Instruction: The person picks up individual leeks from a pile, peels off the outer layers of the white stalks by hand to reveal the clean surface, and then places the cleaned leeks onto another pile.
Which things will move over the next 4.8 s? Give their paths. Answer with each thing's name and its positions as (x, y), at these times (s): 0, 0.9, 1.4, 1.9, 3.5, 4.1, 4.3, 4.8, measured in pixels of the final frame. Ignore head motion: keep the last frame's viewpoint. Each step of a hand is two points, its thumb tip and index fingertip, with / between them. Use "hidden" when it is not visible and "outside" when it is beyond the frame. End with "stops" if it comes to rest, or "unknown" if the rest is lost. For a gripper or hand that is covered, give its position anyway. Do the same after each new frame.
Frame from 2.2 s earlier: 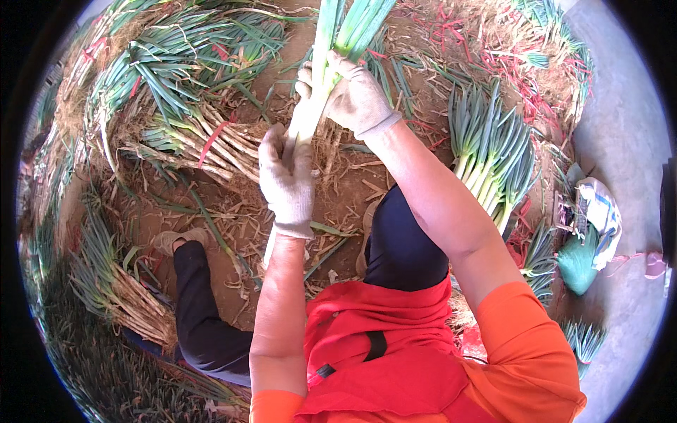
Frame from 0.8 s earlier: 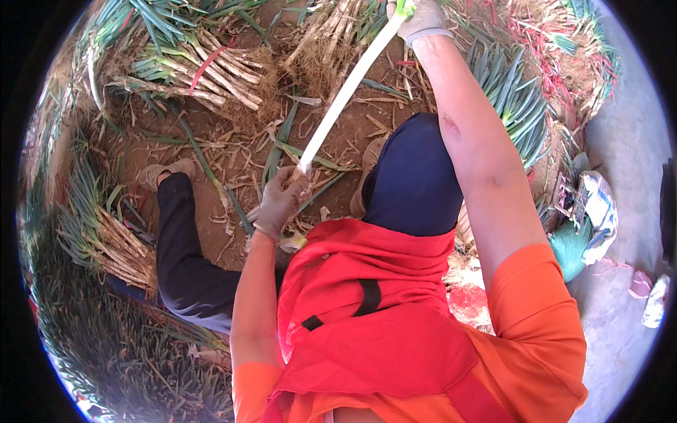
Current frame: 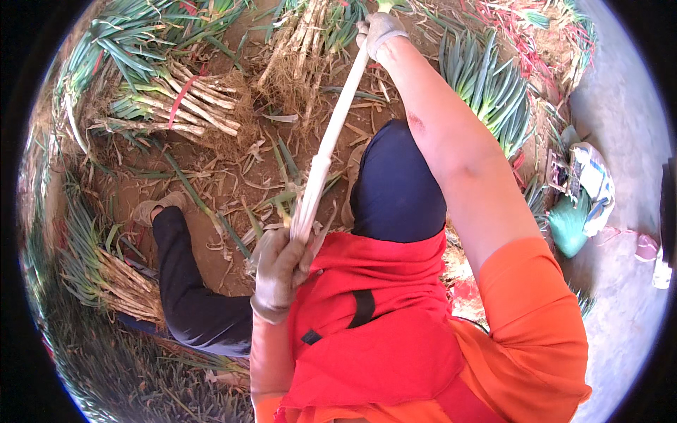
long leek with green top: (343, 106) (338, 68) (370, 75) (512, 227) hidden hidden hidden hidden
long leek with bushy roots: hidden hidden (315, 72) (315, 72) (331, 65) (319, 77) (302, 82) (297, 88)
left hand: (300, 243)/(306, 243) (317, 196)/(319, 199) (328, 209)/(326, 205) (284, 218)/(280, 217) (327, 145)/(314, 144) (295, 230)/(283, 213) (299, 199)/(297, 191) (292, 147)/(292, 144)
right hand: (370, 13)/(365, 18) (345, 2)/(345, 5) outside/(381, 5) (525, 204)/(532, 204) (354, 142)/(352, 145) (327, 72)/(318, 76) (309, 48)/(299, 53) (315, 13)/(305, 13)

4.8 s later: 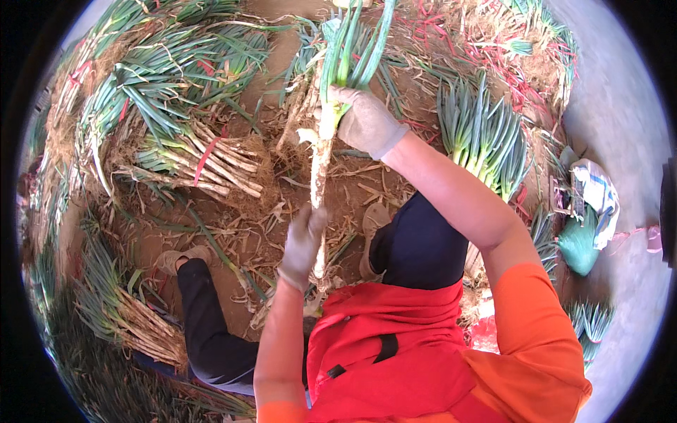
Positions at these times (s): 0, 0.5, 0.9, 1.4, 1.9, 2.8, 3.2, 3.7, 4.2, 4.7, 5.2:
long leek with bushy roots: (322, 159) (332, 133) (321, 149) (273, 164) (272, 160) (250, 186) (273, 197) (276, 163) (305, 155) (341, 135) (334, 118)
long green leek leaf: hidden hidden hidden hidden (263, 53) (150, 205) (153, 302) hidden hidden hidden hidden
pale outer leek skin: hidden hidden hidden hidden hidden hidden hidden (288, 243) (282, 262) (283, 324) (269, 289)
left hand: (318, 209)/(315, 205) (310, 244)/(301, 249) (311, 227)/(305, 219) (294, 234)/(298, 236) (292, 232)/(297, 233) (284, 221)/(274, 220) (275, 219)/(285, 211) (305, 231)/(308, 219) (287, 260)/(302, 256) (289, 332)/(306, 336) (282, 282)/(286, 285)
right hand: (330, 89)/(322, 88) (345, 62)/(337, 62) (337, 70)/(327, 74) (270, 90)/(273, 99) (270, 99)/(285, 92) (262, 245)/(271, 242) (290, 327)/(288, 319) (304, 91)/(304, 102) (301, 83)/(307, 87) (351, 69)/(357, 76) (331, 70)/(345, 69)

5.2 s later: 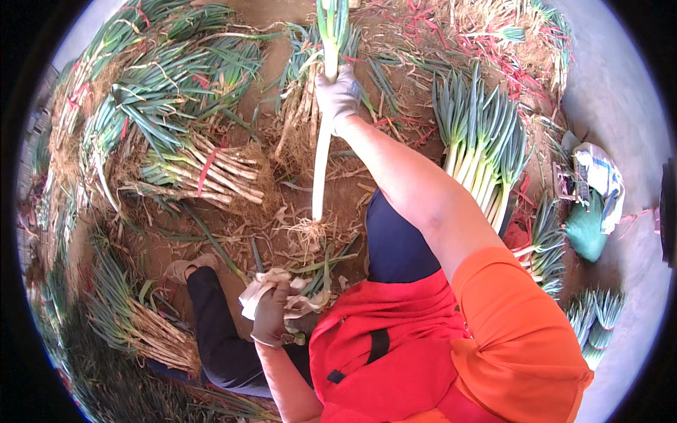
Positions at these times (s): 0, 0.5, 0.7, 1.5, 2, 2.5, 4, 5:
long leek with bushy roots: (326, 122) (326, 137) (335, 138) (315, 147) (266, 120) (483, 150) hidden hidden
pale outer leek skin: (273, 291) (288, 267) (317, 244) (345, 232) (345, 232) (345, 232) (345, 232) hidden
handful of leek leaves and peelings: (317, 277) (317, 277) (317, 277) (317, 277) (317, 277) (317, 277) (325, 262) (301, 295)
left hand: (285, 284)/(290, 287) (294, 284)/(299, 282) (296, 282)/(296, 286) (290, 242)/(280, 231) (311, 257)/(304, 261) (297, 277)/(291, 274) (317, 256)/(315, 255) (233, 376)/(229, 375)
right hand: (318, 76)/(332, 74) (322, 73)/(335, 73) (328, 67)/(335, 66) (301, 79)/(308, 80) (259, 104)/(262, 100) (485, 92)/(488, 88) (397, 142)/(412, 140) (345, 157)/(351, 149)

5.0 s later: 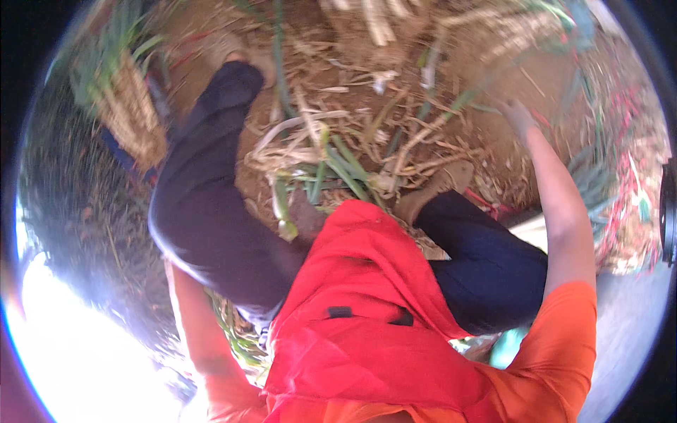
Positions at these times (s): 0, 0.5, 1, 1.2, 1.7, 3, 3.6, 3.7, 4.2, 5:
handful of leek leaves and peelings: (323, 164) (273, 186) (235, 204) (197, 290) (220, 313) (220, 313) (220, 313) (220, 313) hidden hidden
left hand: (179, 201)/(176, 193) (272, 176)/(263, 175) (249, 224)/(236, 218) (206, 314)/(196, 317) (224, 245)/(202, 242) (238, 184)/(237, 179) (244, 231)/(242, 221) (252, 229)/(251, 221) (221, 202)/(230, 198) (450, 37)/(450, 30)
right hand: (494, 102)/(502, 101) (351, 154)/(359, 144) (352, 145)/(352, 141) (359, 128)/(357, 124) (350, 150)/(342, 139) (357, 164)/(361, 152) (365, 168)/(369, 156) (361, 171)/(364, 159) (444, 153)/(449, 129) (497, 107)/(500, 112)

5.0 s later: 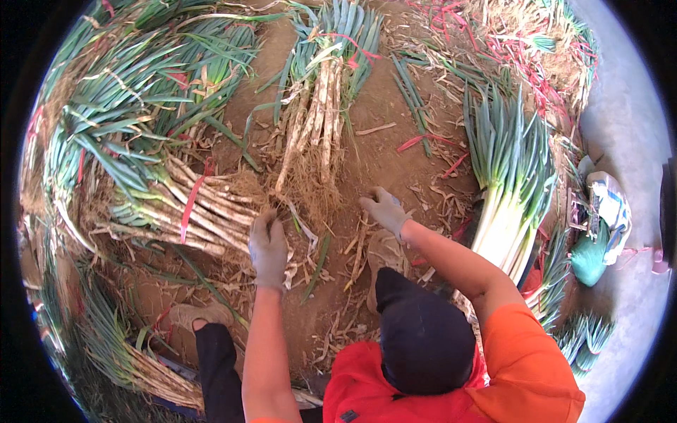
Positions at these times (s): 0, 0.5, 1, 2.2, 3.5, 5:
slender leek with forked leaves: (294, 137) (312, 122) (321, 136) (318, 297) (257, 272) (307, 280)
bunch of unpeeled leeks with red tie: (326, 90) (335, 96) (360, 107) (418, 235) stops
left hand: (276, 223)/(273, 213) (319, 175)/(305, 173) (328, 210)/(324, 210) (283, 292)/(286, 263) (295, 317)/(281, 302) (267, 254)/(263, 232)
right hand: (361, 200)/(372, 191) (329, 169)/(355, 158) (404, 176)/(416, 169) (296, 230)/(266, 219) (279, 313)/(296, 305) (269, 173)/(254, 173)

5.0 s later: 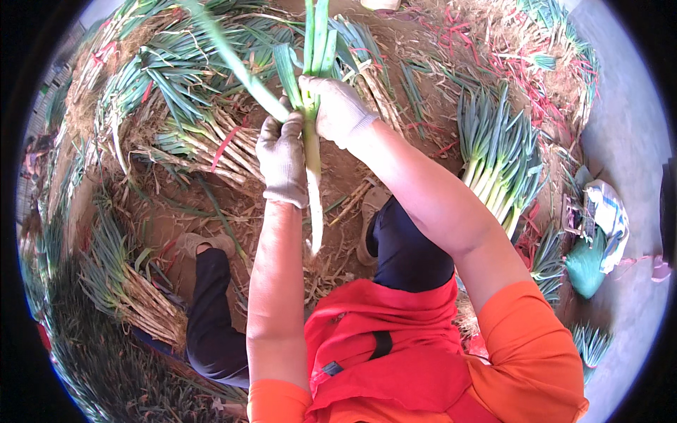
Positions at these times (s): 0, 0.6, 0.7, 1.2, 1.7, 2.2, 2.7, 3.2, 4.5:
slender leek with forked leaves: (311, 137) (339, 120) (330, 121) (321, 136) (307, 132) (294, 157) (300, 161) (291, 139) (291, 151)
left hand: (293, 111)/(293, 105) (285, 264)/(279, 262) (279, 207)/(286, 208) (307, 130)/(318, 126) (313, 145)/(317, 138) (283, 157)/(299, 155) (320, 215)/(317, 209) (269, 217)/(265, 211) (271, 160)/(277, 157)
right hand: (304, 76)/(295, 80) (341, 51)/(325, 57) (335, 51)/(315, 61) (303, 73)/(290, 88) (288, 86)/(273, 93) (258, 90)/(237, 113) (266, 80)/(239, 101) (284, 62)/(273, 71) (269, 83)/(267, 87)

